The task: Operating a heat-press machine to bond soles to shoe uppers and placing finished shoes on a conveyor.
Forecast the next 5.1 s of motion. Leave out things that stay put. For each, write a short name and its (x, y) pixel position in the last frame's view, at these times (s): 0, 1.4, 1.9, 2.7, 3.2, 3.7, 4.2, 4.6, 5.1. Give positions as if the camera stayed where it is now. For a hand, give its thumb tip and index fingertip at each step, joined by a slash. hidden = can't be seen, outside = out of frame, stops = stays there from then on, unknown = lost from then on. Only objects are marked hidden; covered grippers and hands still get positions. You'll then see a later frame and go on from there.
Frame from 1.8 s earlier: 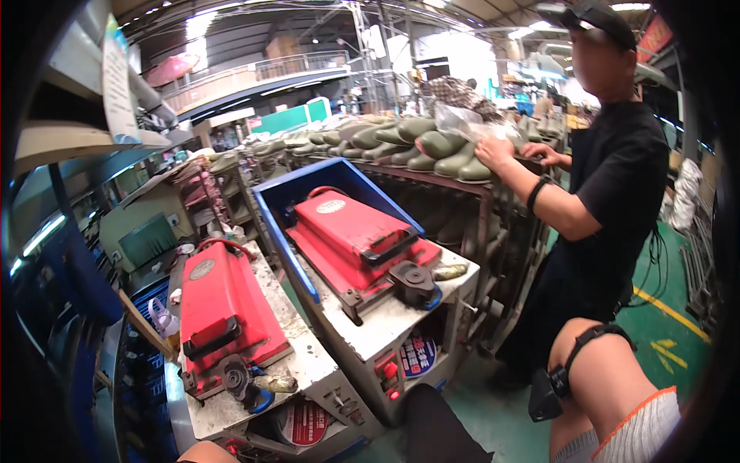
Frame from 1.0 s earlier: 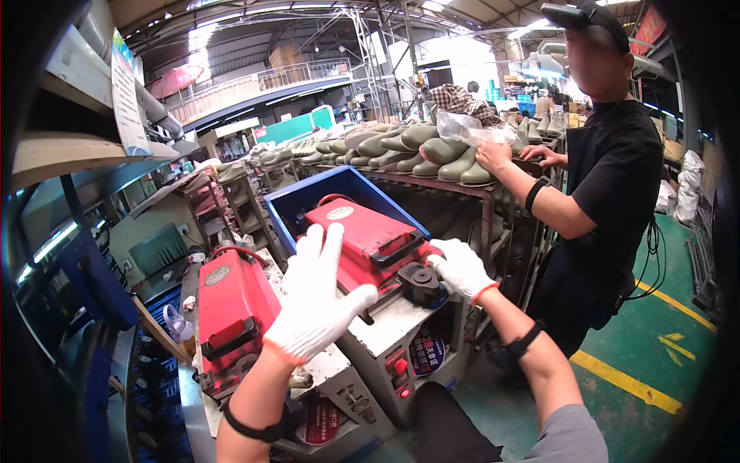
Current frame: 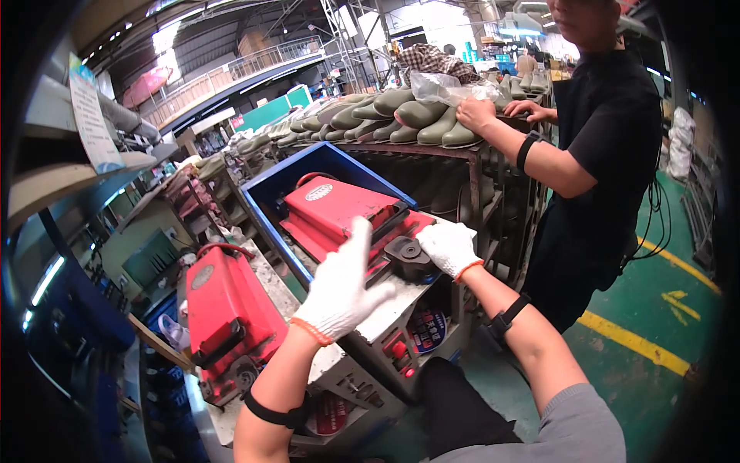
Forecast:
left hand: (385, 286)/(356, 218) (243, 335)/(229, 343) (242, 336)/(229, 343) (243, 334)/(231, 340) (243, 337)/(230, 341) (293, 296)/(275, 264) (389, 268)/(384, 229) (389, 264)/(385, 246) (389, 257)/(384, 243)
right hand: (425, 239)/(430, 243) (420, 239)/(427, 238) (466, 65)/(498, 43) (636, 92)/(634, 75) (428, 236)/(429, 230) (422, 237)/(431, 242) (422, 235)/(426, 238) (426, 233)/(429, 233) (414, 285)/(421, 257)

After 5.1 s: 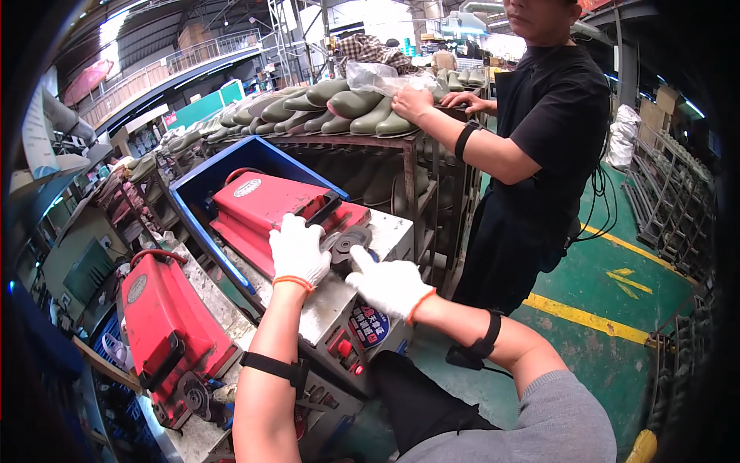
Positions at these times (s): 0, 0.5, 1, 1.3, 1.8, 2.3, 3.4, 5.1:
red press lid with black handle: (275, 208) (270, 198) (277, 190) (282, 175) (261, 120) (255, 131) stops
cam latch with tape-wrapped lever: (351, 251) (354, 255) (351, 256) (354, 261) (359, 268) stops
black shoe on green last: hidden hidden hidden hidden (275, 224) (291, 253) outside hidden
left hand: (324, 253)/(317, 238) (312, 221)/(305, 204) (289, 236)/(282, 198) (265, 218)/(276, 186) (226, 156)/(228, 115) (248, 269)/(214, 224) outside unknown
right hand: (353, 280)/(357, 251) (353, 283)/(359, 250) (352, 291)/(359, 253) (325, 259)/(322, 240) (286, 249)/(283, 213) (315, 227)/(317, 250) (248, 300)/(248, 266) (280, 356)/(255, 330)

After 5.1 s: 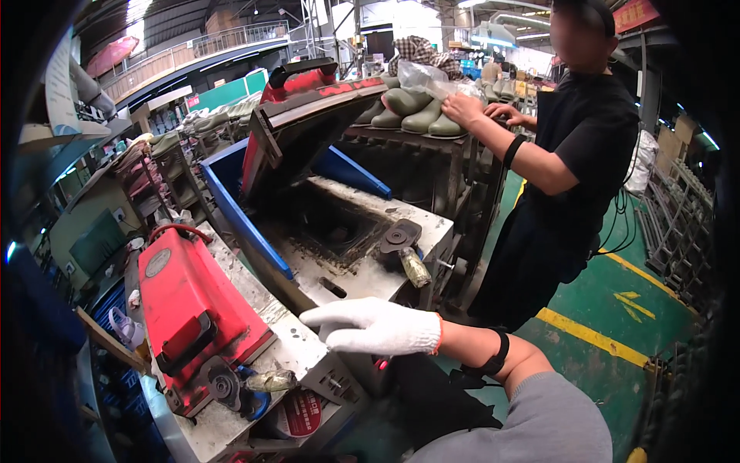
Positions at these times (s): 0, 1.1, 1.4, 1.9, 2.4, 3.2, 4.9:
red press lid with black handle: (306, 116) (306, 116) (292, 108) (321, 142) (314, 197) stops
cam latch with tape-wrapped lever: (407, 251) (407, 251) (407, 251) (407, 251) (399, 241) stops
right hand: (333, 343)/(304, 315) (317, 217)/(312, 193) (321, 239)/(310, 206) (348, 243)/(334, 214) (395, 296)/(385, 276) (382, 217)/(380, 193) (388, 206)/(390, 205)

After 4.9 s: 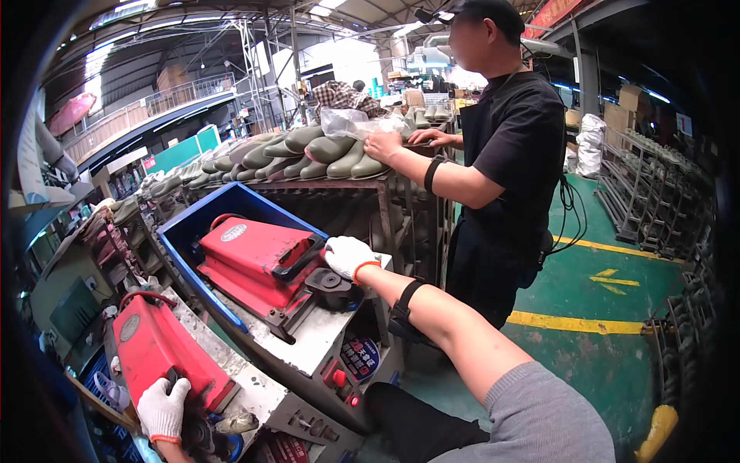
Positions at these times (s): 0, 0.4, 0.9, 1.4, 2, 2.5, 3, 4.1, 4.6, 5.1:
cam latch with tape-wrapped lever: (220, 428) (220, 428) (220, 428) (220, 428) (220, 428) (220, 428) (220, 428) (220, 428) (220, 428) (208, 454)

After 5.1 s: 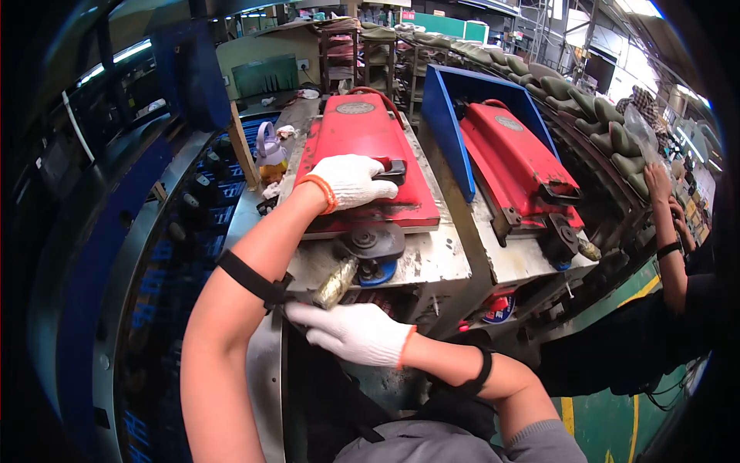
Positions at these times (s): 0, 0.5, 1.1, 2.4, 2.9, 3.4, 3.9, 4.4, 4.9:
red press lid with black handle: (364, 156) (364, 79) (356, 64) (356, 64) (356, 64) (356, 64) (365, 56) (365, 101) (373, 155)
black shoe on green last: hidden (356, 168) (375, 169) (175, 268) (175, 268) hidden hidden hidden hidden
black shoe on green last: hidden hidden hidden (143, 378) (155, 333) (282, 219) (360, 150) (355, 171) hidden
left hand: (395, 191)/(374, 185) (384, 63)/(378, 24) (280, 185)/(293, 171) (144, 308)/(130, 336) (137, 330)/(145, 320) (243, 236)/(277, 215) (333, 33)/outside (381, 66)/(357, 63) (378, 201)/(357, 200)
right hand: (318, 344)/(302, 318) (365, 195)/(377, 170) (392, 137)/(374, 164) (441, 192)/(435, 180) (411, 210)/(399, 201) (305, 223)/(300, 209) (338, 170)/(356, 150) (361, 193)/(376, 185) (326, 291)/(316, 306)

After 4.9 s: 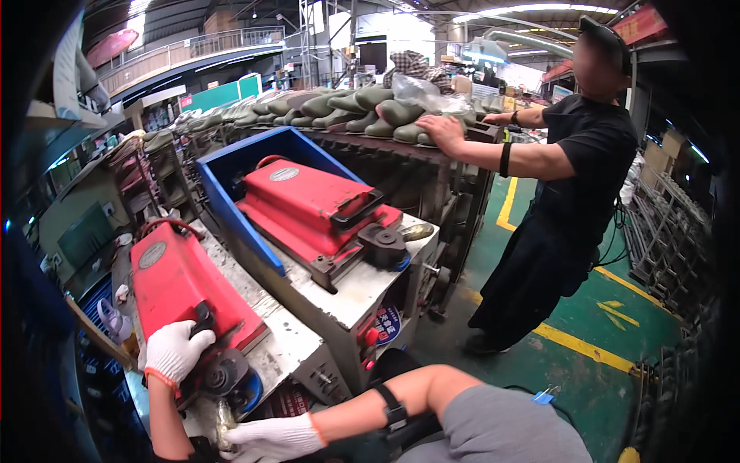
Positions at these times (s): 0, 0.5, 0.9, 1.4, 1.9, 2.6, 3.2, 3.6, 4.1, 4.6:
red press lid with black handle: (312, 203) (312, 203) (312, 203) (311, 198) (308, 111) (290, 117) stops
red press lid with black handle: (185, 289) (181, 286) (169, 296) stops
cam latch with tape-wrapped lever: (399, 236) (399, 236) (393, 236) (393, 249) (395, 251) (395, 251) (395, 251) hidden hidden hidden
cam latch with tape-wrapped lever: (223, 399) (243, 372) (255, 372) stops
black shoe on green last: hidden hidden hidden hidden (313, 221) (365, 195) (268, 299) outside hidden hidden
left hand: (209, 334)/(197, 341) (206, 335)/(194, 336) (235, 306)/(214, 275) (341, 270)/(331, 240) (291, 123)/(277, 99) (298, 213)/(292, 182) (254, 371)/(269, 321) outside unknown
right hand: (229, 433)/(234, 448) (277, 361)/(274, 372) (405, 223)/(403, 218) (414, 280)/(401, 266) (329, 236)/(322, 200) (386, 169)/(381, 193) (351, 324)/(301, 291) (302, 405)/(262, 376) (302, 269)/(293, 252) (292, 295)/(283, 277)

